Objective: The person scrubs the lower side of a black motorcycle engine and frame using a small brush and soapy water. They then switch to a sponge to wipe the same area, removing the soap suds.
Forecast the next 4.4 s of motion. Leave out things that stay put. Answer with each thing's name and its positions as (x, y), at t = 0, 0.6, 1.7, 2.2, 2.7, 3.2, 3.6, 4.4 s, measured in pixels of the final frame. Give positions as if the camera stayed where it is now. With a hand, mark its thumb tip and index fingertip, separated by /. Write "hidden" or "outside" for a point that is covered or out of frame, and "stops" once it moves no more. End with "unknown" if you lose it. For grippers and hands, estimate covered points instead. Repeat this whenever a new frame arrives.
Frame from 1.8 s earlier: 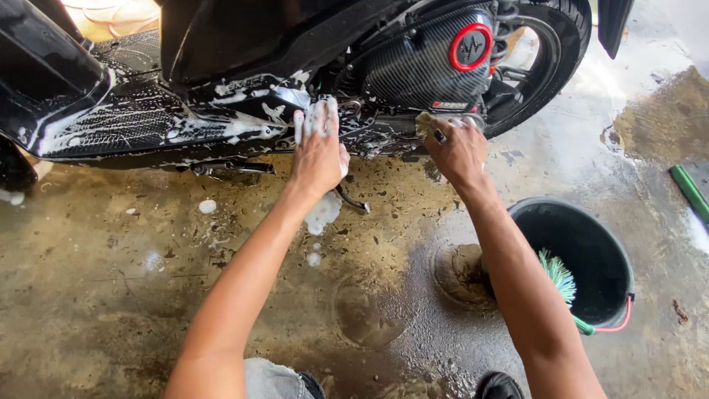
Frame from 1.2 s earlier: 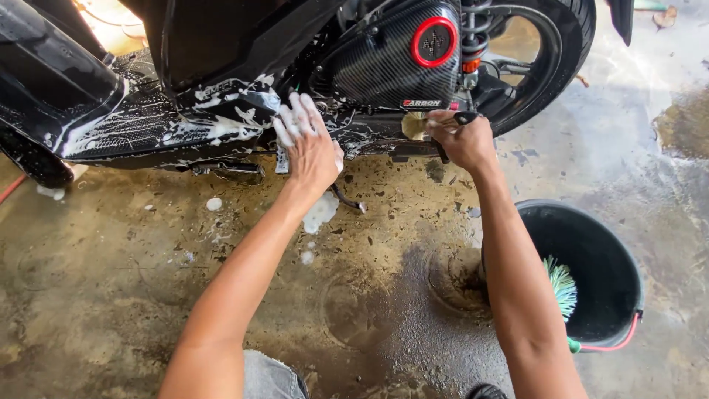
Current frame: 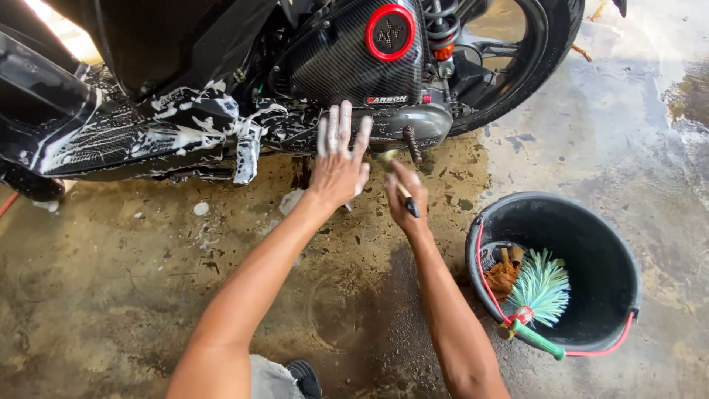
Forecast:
small wooden paintbrush with black handle tip: (399, 185) (440, 181) (443, 179) (461, 176) (454, 167) (441, 128) (425, 124) (422, 122)
left hand: (360, 156)/(367, 116) (353, 153)/(350, 110) (345, 157)/(353, 113) (347, 158)/(357, 112) stops
right hand: (387, 173)/(388, 161) (434, 165)/(443, 150) (434, 162)/(430, 147) (451, 158)/(458, 148) (443, 151)/(449, 138) (430, 121)/(436, 115) (423, 116)/(422, 112) (421, 115)/(423, 110)

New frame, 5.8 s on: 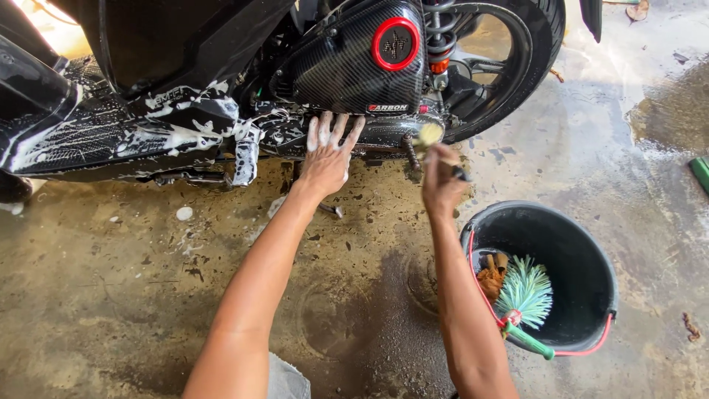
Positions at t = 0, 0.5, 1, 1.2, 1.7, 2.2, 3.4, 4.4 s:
small wooden paintbrush with black handle tip: (442, 154) (402, 177) (433, 180) (408, 179) (386, 181) (384, 181) (380, 181) (348, 158)
left hand: (341, 157)/(360, 120) (339, 153)/(363, 127) (331, 152)/(342, 121) (331, 150)/(339, 119) (329, 156)/(336, 118) (319, 158)/(336, 121) (305, 141)/(316, 132) (261, 132)/(231, 116)
right hand: (430, 144)/(428, 141) (389, 169)/(390, 163) (421, 166)/(422, 156) (387, 163)/(389, 150) (372, 170)/(371, 158) (371, 169)/(369, 156) (362, 164)/(364, 149) (338, 155)/(337, 140)

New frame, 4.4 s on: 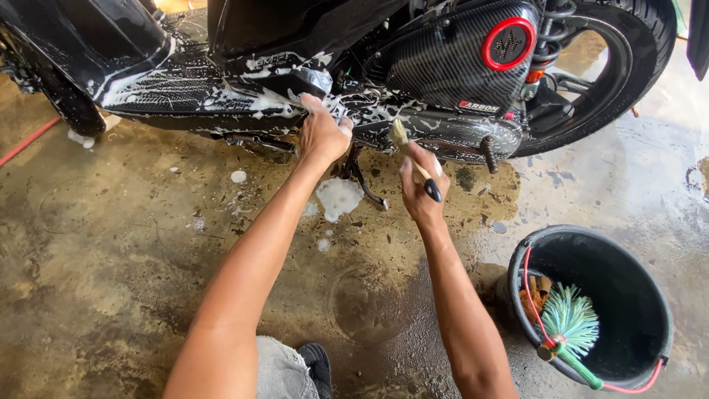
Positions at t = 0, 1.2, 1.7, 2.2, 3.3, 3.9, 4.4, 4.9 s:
small wooden paintbrush with black handle tip: (415, 162) (378, 115) (365, 107) (351, 92) (371, 105) (380, 103) (357, 98) (376, 88)
left hand: (336, 122)/(310, 102) (353, 137)/(354, 130) (351, 133)/(333, 112) (349, 135)/(338, 120) (358, 139)/(349, 122) (350, 152)/(335, 116) (343, 146)/(305, 95) (340, 144)/(299, 88)
right hand: (406, 157)/(409, 143) (360, 124)/(353, 105) (364, 124)/(355, 104) (335, 92)/(349, 111) (365, 116)/(359, 100) (369, 111)/(364, 94) (345, 103)/(351, 97) (364, 91)/(366, 93)

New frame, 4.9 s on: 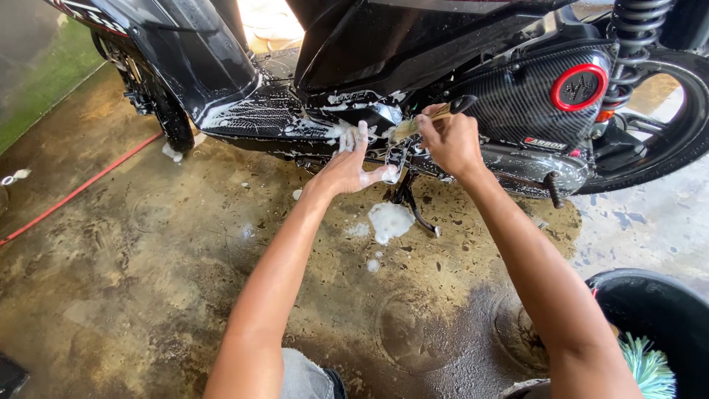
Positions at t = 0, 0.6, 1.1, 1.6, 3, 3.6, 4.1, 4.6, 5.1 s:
small wooden paintbrush with black handle tip: (430, 117) (428, 133) (436, 136) (434, 135) (394, 128) (409, 129) (401, 117) (402, 125) (412, 126)
right hand: (419, 120)/(419, 122) (420, 144)/(416, 133) (427, 143)/(422, 137) (419, 143)/(413, 133) (413, 132)/(387, 127) (419, 127)/(397, 111) (405, 123)/(397, 117) (402, 137)/(407, 142) (412, 131)/(428, 140)

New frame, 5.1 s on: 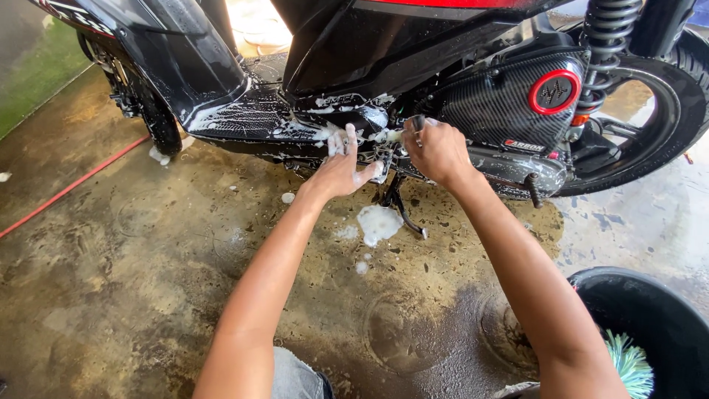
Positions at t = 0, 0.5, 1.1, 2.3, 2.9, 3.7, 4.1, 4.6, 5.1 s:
small wooden paintbrush with black handle tip: (403, 130) (410, 134) (403, 139) (438, 106) (468, 87) (493, 81) (501, 69) (506, 70) (513, 71)
left hand: (375, 163)/(348, 128) (376, 162)/(348, 128) (376, 160)/(349, 127) (377, 160)/(348, 122) (378, 160)/(347, 122) (378, 160)/(346, 125) (379, 159)/(346, 124) (379, 160)/(347, 126) (393, 172)/(370, 119)
right hand: (403, 134)/(419, 144) (406, 145)/(418, 152) (407, 149)/(398, 147) (433, 103)/(431, 97) (467, 80)/(471, 76) (494, 86)/(480, 74) (501, 81)/(490, 68) (504, 81)/(498, 72) (515, 68)/(513, 67)

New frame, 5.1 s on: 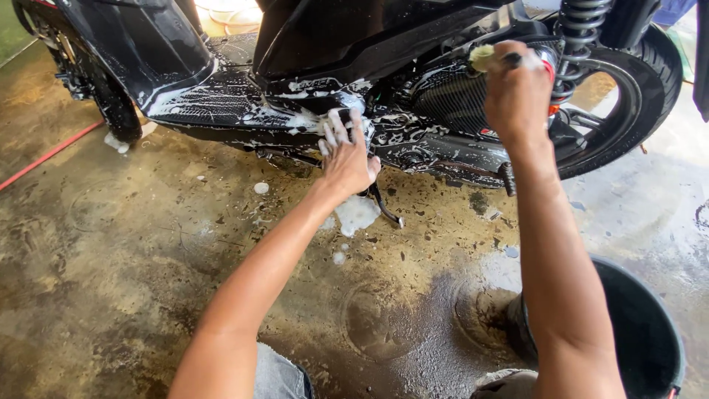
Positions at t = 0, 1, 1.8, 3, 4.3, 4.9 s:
small wooden paintbrush with black handle tip: (495, 59) (461, 87) (467, 72) (484, 73) (492, 63) (529, 45)
left hand: (374, 160)/(351, 106) (390, 149)/(390, 102) (391, 143)/(390, 104) stops
right hand: (496, 56)/(494, 55) (454, 86)/(455, 74) (469, 84)/(457, 80) (480, 82)/(464, 71) (488, 59)/(490, 52) (533, 45)/(535, 39)

